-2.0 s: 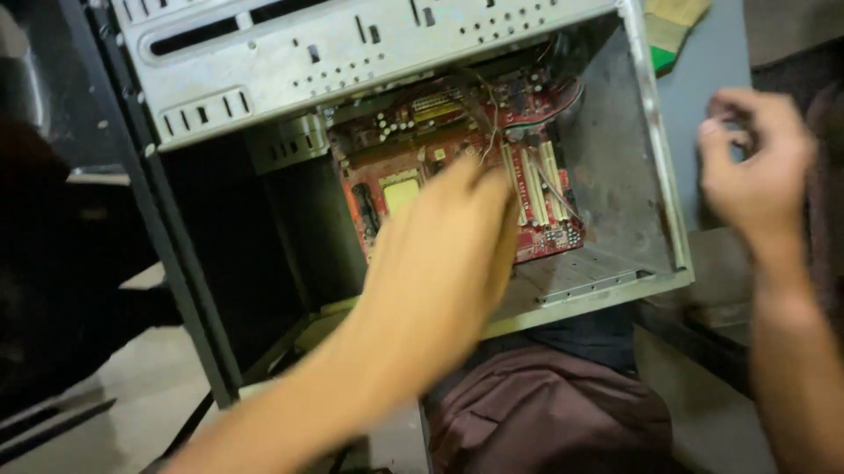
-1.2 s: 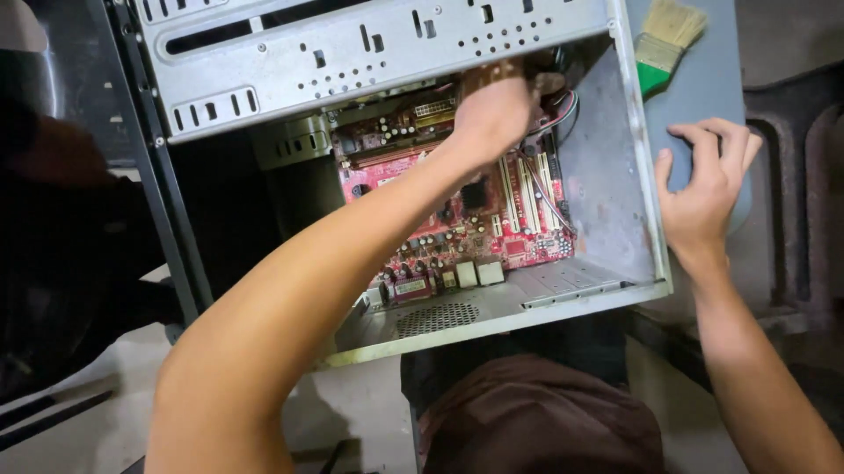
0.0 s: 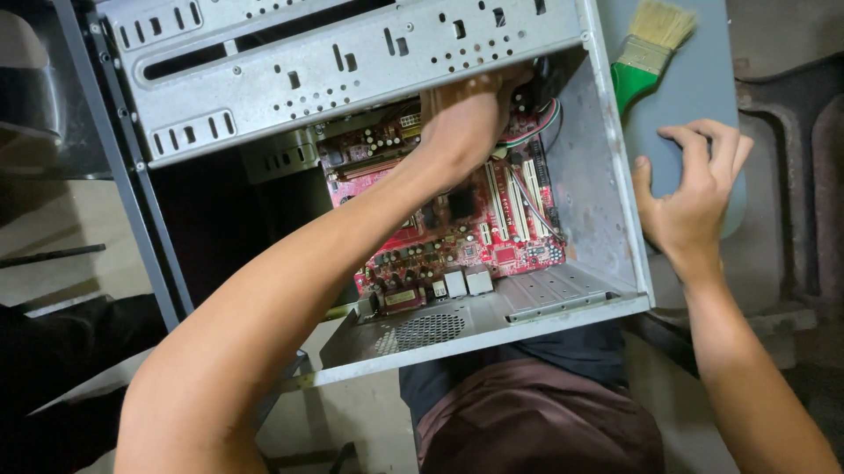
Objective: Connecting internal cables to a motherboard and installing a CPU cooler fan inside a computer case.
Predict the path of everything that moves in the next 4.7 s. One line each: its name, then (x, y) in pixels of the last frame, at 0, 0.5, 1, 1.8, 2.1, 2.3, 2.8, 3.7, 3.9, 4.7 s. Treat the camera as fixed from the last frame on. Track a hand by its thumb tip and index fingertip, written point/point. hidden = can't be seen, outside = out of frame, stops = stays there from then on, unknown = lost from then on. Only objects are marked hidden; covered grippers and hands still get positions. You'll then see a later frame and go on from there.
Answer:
bundle of thin multicolored wires: (527, 124) (523, 118) (510, 128) (522, 130) (527, 128) (523, 130) (524, 130) (532, 130) (538, 125) (513, 134)
left hand: (484, 105)/(493, 109) (523, 88)/(510, 121) (510, 93)/(524, 107) (517, 119)/(529, 97) (527, 117)/(538, 116) (521, 112)/(529, 107) (522, 109)/(529, 104) (519, 101)/(510, 110) (530, 102)/(511, 121) (512, 118)/(514, 107)
right hand: (648, 154)/(662, 133) (643, 152)/(659, 134) (505, 136)/(530, 113) (541, 111)/(543, 93) (545, 111)/(549, 87) (564, 88)/(571, 75) (541, 96)/(552, 87) unknown

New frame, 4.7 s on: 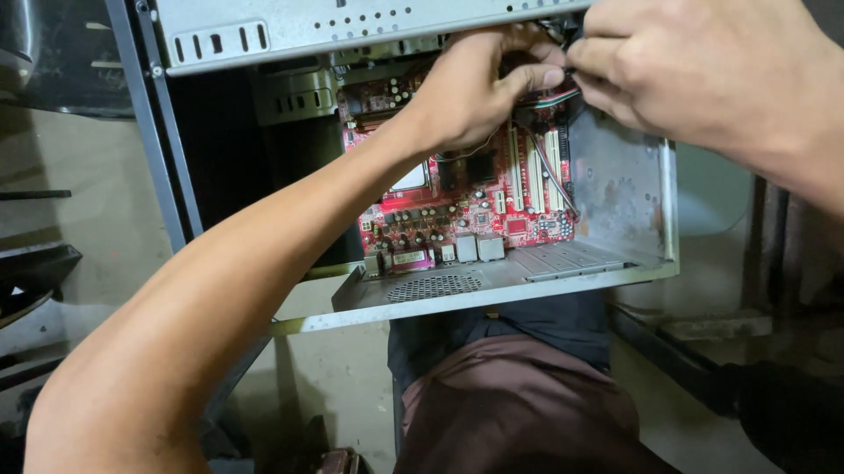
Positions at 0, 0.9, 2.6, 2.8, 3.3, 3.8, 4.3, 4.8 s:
bundle of thin multicolored wires: (557, 90) (561, 89) (582, 81) (582, 80) (572, 83) (562, 89) (563, 91) (579, 88)
left hand: (560, 71)/(562, 61) (569, 63)/(564, 55) (554, 67)/(552, 75) (542, 5)/outside (541, 13)/(573, 24) (522, 63)/(511, 61) (504, 63)/(558, 32) (494, 84)/(575, 68)
right hand: (585, 78)/(609, 64) (587, 70)/(604, 52) (766, 52)/(765, 27) (717, 108)/(728, 83) (668, 143)/(689, 120) (664, 148)/(692, 125) (670, 147)/(698, 129) (761, 16)/outside

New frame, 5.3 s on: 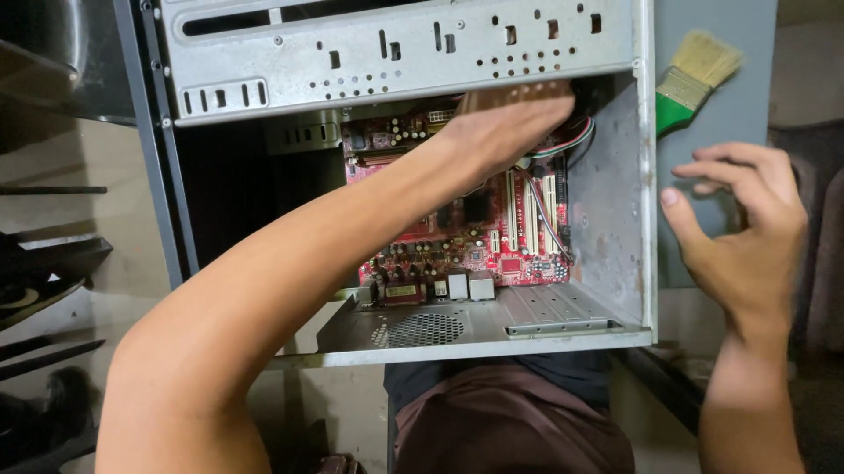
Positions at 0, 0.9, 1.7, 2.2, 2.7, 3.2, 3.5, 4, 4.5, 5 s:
bundle of thin multicolored wires: (564, 140) (559, 138) (560, 139) (560, 136) (562, 131) (548, 135) (531, 126) (512, 135) (525, 148) (524, 147)
left hand: (502, 130)/(561, 105) (509, 133)/(567, 101) (496, 124)/(570, 101) (499, 120)/(566, 95) (504, 108)/(550, 84) (514, 122)/(527, 122) (491, 121)/(504, 125) (490, 114)/(489, 125) (518, 134)/(521, 137) (511, 120)/(519, 125)
right hand: (673, 185)/(683, 168) (672, 213)/(690, 193) (680, 217)/(700, 204) (687, 219)/(707, 211) (568, 137)/(575, 121) (581, 124)/(589, 140) (555, 118)/(569, 133) (556, 121)/(560, 151) (533, 130)/(529, 148) (524, 131)/(533, 143)

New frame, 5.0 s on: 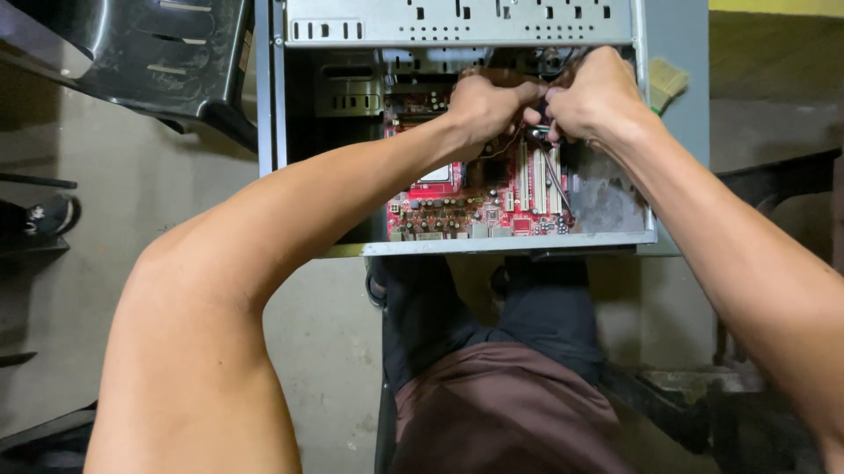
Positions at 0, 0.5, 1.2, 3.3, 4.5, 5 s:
bundle of thin multicolored wires: (543, 116) (561, 116) (551, 126) (552, 109) (551, 119) (551, 122)
left hand: (534, 94)/(538, 102) (555, 88)/(555, 98) (557, 90)/(547, 90) (544, 88)/(508, 105) (542, 96)/(539, 102) (549, 103)/(524, 125)
right hand: (546, 100)/(552, 110) (727, 107)/(740, 78) (715, 187)/(731, 173) (738, 323)/(718, 289) (624, 229)/(647, 221) (626, 230)/(649, 220)

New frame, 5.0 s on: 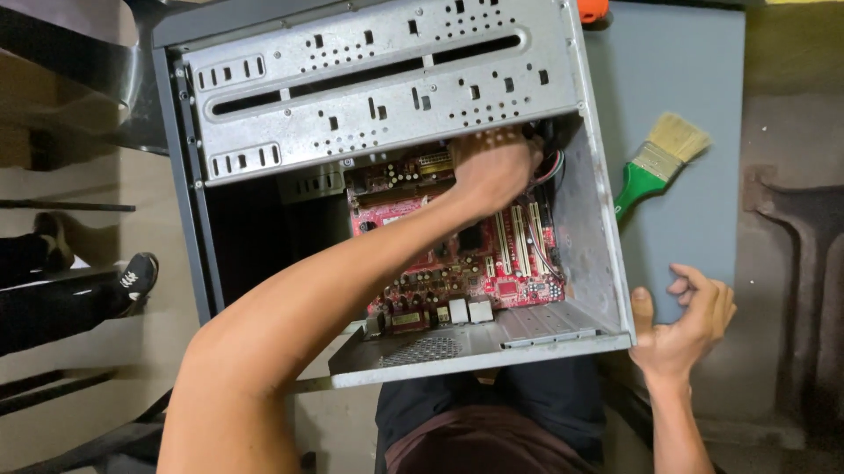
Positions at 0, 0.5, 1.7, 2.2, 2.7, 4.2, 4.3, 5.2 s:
left hand: (541, 147)/(518, 172) (522, 143)/(507, 168) (524, 142)/(524, 125) (520, 144)/(524, 144) (511, 153)/(518, 146) (525, 148)/(513, 130) (525, 150)/(507, 141) (529, 142)/(525, 151)

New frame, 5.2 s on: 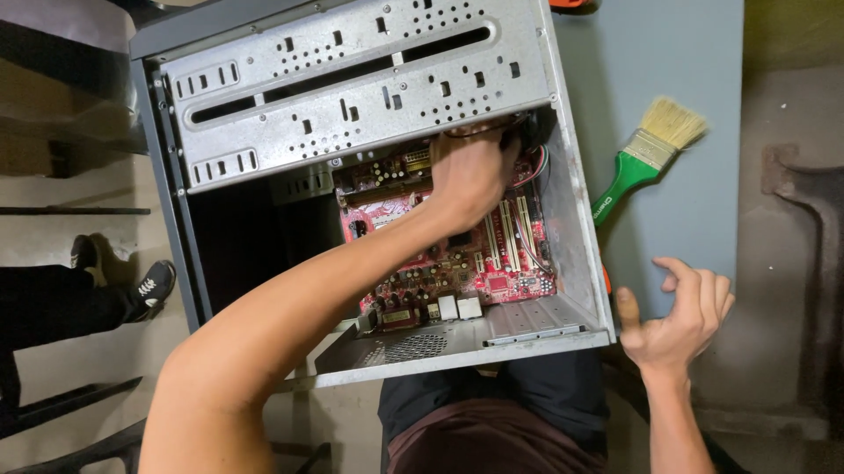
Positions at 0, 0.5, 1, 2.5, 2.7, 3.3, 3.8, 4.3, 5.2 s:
bundle of thin multicolored wires: (529, 166) (536, 160) (527, 164) (529, 167) (500, 181) (507, 160) (514, 155) (527, 165) hidden
left hand: (512, 137)/(510, 146) (533, 136)/(509, 164) (512, 140)/(515, 140) (504, 145)/(525, 155) (425, 226)/(466, 214) (457, 159)/(462, 169) (499, 87)/(509, 109) (461, 241)/(481, 154) (114, 360)/(131, 331)
right hand: (625, 289)/(657, 263) (624, 290)/(656, 264) (625, 287)/(659, 265) (626, 284)/(658, 262) (623, 292)/(652, 269) (621, 286)/(644, 276) (634, 291)/(648, 285) (715, 207)/(703, 192) (459, 190)/(457, 182)

